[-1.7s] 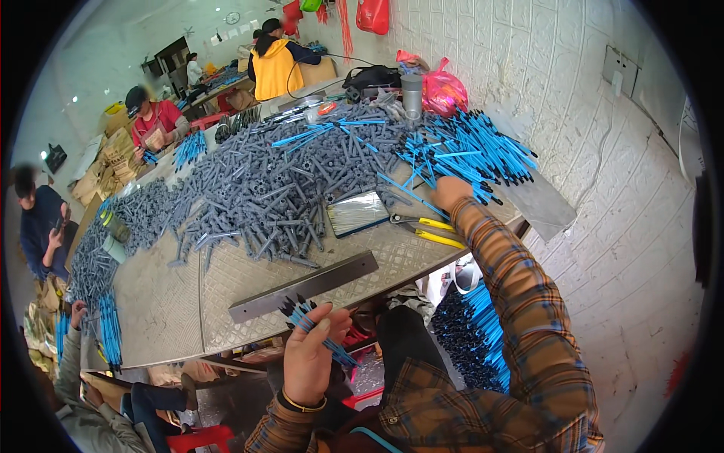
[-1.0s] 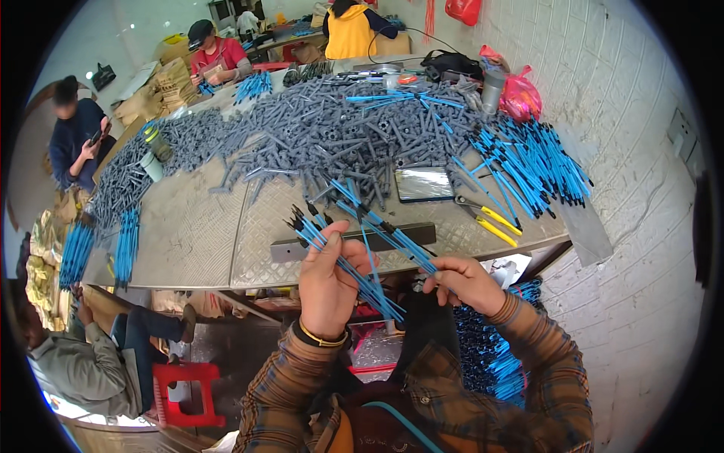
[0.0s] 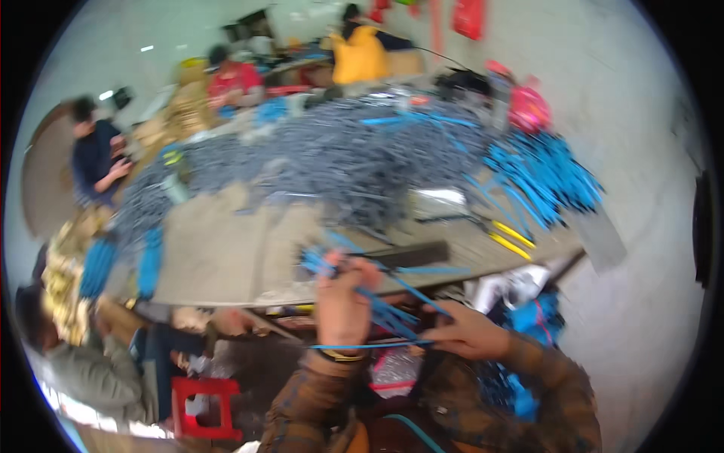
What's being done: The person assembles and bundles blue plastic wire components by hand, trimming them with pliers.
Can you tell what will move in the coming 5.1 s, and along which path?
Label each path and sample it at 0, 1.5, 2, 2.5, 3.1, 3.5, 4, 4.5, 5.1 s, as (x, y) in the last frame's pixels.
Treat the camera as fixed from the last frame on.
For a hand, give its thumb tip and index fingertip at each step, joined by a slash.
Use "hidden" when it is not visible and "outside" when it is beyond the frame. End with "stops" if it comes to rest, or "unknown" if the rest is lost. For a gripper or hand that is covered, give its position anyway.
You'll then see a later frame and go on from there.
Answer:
bundle of blue ribs with black tips: (356, 292) (348, 296) (351, 309) (358, 343) (365, 360) (348, 363) (360, 338) (377, 303) (368, 315)
small handful of blue ribs: hidden hidden hidden (528, 186) (520, 190) (512, 191) (534, 155) (405, 318) hidden
left hand: (359, 273)/(345, 253) (365, 294)/(346, 285) (347, 313)/(336, 298) (353, 364)/(359, 355) (372, 370)/(383, 364) (357, 370)/(368, 355) (367, 342)/(376, 327) (368, 291)/(373, 283) (344, 297)/(348, 304)
right hand: (436, 347)/(424, 336) (451, 362)/(457, 355) (446, 336)/(442, 321) (533, 198)/(538, 195) (530, 194)/(535, 194) (518, 208)/(524, 205) (543, 177)/(539, 183) (439, 340)/(432, 348) (441, 347)/(431, 314)

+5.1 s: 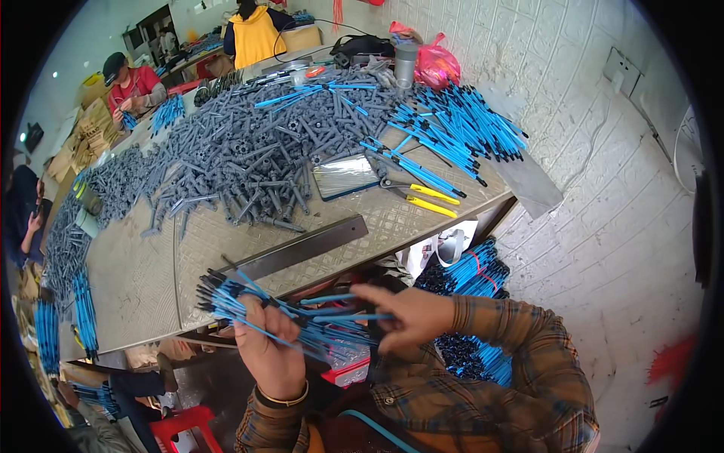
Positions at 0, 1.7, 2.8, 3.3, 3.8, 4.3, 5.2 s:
bundle of blue ribs with black tips: (283, 317) (259, 318) (264, 423) (251, 433) (252, 357) (266, 305) (263, 291)
thin metal wire: hidden hidden hidden hidden hidden (349, 167) (307, 219)
left hand: (248, 306)/(256, 313) (242, 307)/(236, 304) (232, 372)/(267, 380) (284, 420)/(313, 441) (268, 350)/(281, 369) (290, 337)/(291, 312) (280, 295)/(281, 279)
right hand: (374, 328)/(354, 295) (348, 346)/(335, 333) (315, 418)/(245, 355) (333, 400)/(284, 357) (274, 283)/(256, 275) (360, 165)/(359, 160) (323, 212)/(309, 205)

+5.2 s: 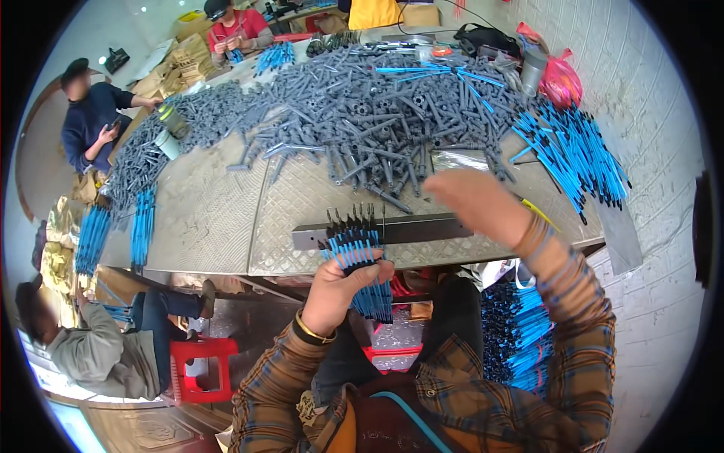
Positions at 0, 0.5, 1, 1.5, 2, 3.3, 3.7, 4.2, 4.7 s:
thin metal wire: (426, 202) (378, 245) (371, 252) (362, 256) (357, 260) hidden (356, 252) (356, 257) (358, 268)
thin metal wire: hidden hidden hidden hidden hidden (448, 155) (410, 194) (383, 241) (378, 247)
left hand: (373, 271)/(378, 255) (372, 272)/(378, 256) (375, 275)/(380, 263) (378, 282)/(385, 270) (377, 285)/(386, 273) unknown
right hand: (444, 200)/(432, 188) (396, 247)/(385, 234) (389, 252)/(381, 241) (380, 259)/(377, 248) (374, 272)/(363, 256) (453, 164)/(457, 159) (426, 206)/(420, 198) (414, 253)/(395, 238) (413, 256)/(393, 244)

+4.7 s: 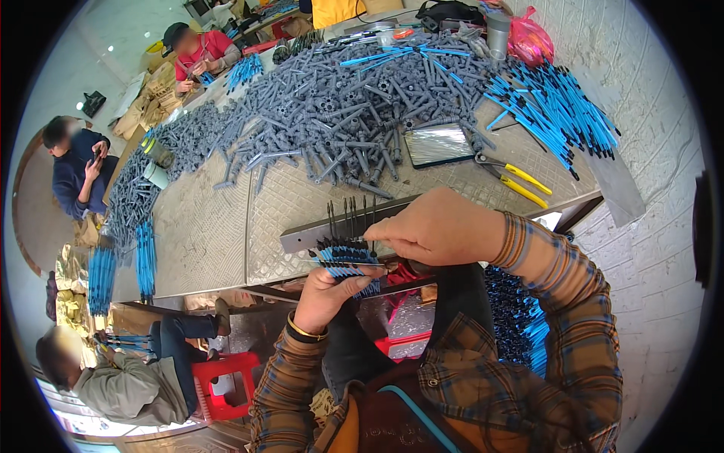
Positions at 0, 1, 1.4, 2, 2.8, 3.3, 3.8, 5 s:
thin metal wire: (345, 263) (353, 272) (354, 272) (356, 275) (357, 274) (357, 265) (347, 269) (341, 252)
thin metal wire: (356, 239) (342, 246) (340, 246) (338, 249) (338, 251) hidden hidden (340, 243)
left hand: (366, 280)/(372, 272) (367, 286)/(374, 274) (368, 288)/(376, 274) (370, 289)/(378, 277) (372, 289)/(382, 276) (378, 292)/(387, 277) (374, 292)/(382, 275) (363, 277)/(370, 266)
right hand: (392, 242)/(370, 234) (369, 263)/(343, 238) (372, 261)/(342, 240) (368, 259)/(343, 241) (359, 252)/(339, 243) (362, 251)/(346, 241) (348, 251)/(335, 241) (440, 147)/(441, 141)

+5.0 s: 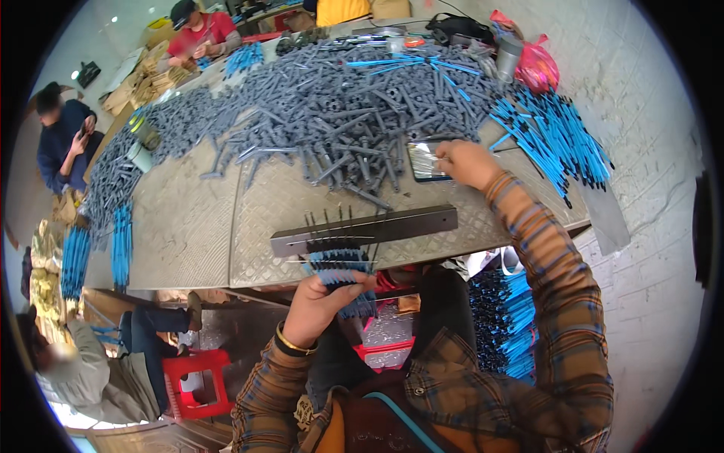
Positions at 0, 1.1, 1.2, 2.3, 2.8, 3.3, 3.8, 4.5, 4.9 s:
bundle of blue ribs with black tips: (339, 270) (339, 268) (339, 268) (337, 270) (334, 270) (327, 270) (333, 278) (347, 317) (347, 384)
thin metal wire: (337, 262) (335, 266) (336, 267) (339, 277) (331, 274) (326, 265) (321, 274) (321, 332) (339, 348)
thin metal wire: (336, 251) (333, 254) (333, 254) (331, 249) (324, 249) (316, 246) (327, 258) (277, 302) (322, 323)
thin metal wire: (430, 155) (396, 211) (392, 211) (349, 210) (336, 213) (327, 213) (349, 226) hidden hidden
left hand: (358, 289)/(366, 278) (358, 292)/(365, 281) (358, 292)/(366, 281) (354, 295)/(364, 283) (345, 302)/(359, 287) (332, 302)/(349, 286) (337, 310)/(353, 293) (343, 350)/(356, 343) (348, 418)/(353, 411)
right hand: (441, 161)/(442, 156) (427, 217)/(416, 209) (424, 217)/(411, 208) (376, 213)/(365, 208) (356, 216)/(349, 212) (347, 220)/(338, 213) (347, 217)/(343, 214) (376, 268)/(370, 259) (389, 363)/(371, 356)

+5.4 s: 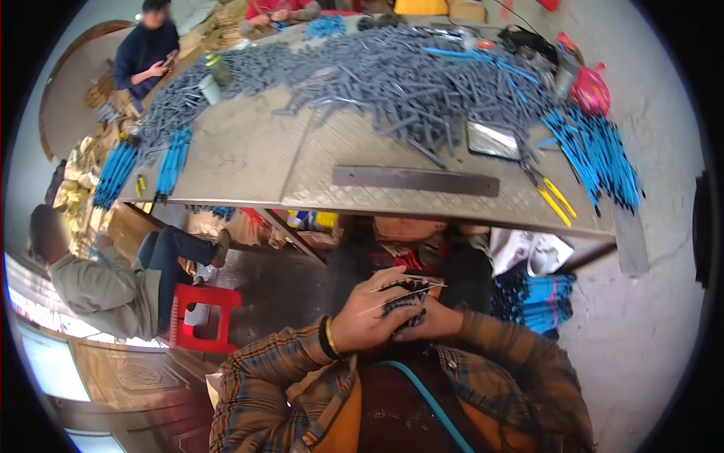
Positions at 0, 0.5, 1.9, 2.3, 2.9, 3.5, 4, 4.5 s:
bundle of blue ribs with black tips: (405, 306) (395, 280) (389, 277) (384, 274) (398, 284) (417, 301) (417, 285) (395, 289)
gray plastic tube piece: hidden hidden hidden hidden hidden (330, 117) (331, 109) (314, 131)
left hand: (416, 320)/(418, 310) (400, 284)/(398, 270) (357, 248)/(359, 238) (355, 239)/(358, 240) (316, 198)/(317, 185) (311, 112)/(303, 109) (339, 108)/(331, 105) (307, 137)/(309, 125)
right hand: (395, 338)/(387, 316) (382, 311)/(383, 292) (377, 277)/(375, 280) (374, 277)/(373, 279) (388, 281)/(383, 282) (403, 304)/(400, 300) (401, 298)/(402, 285) (385, 291)/(381, 289)

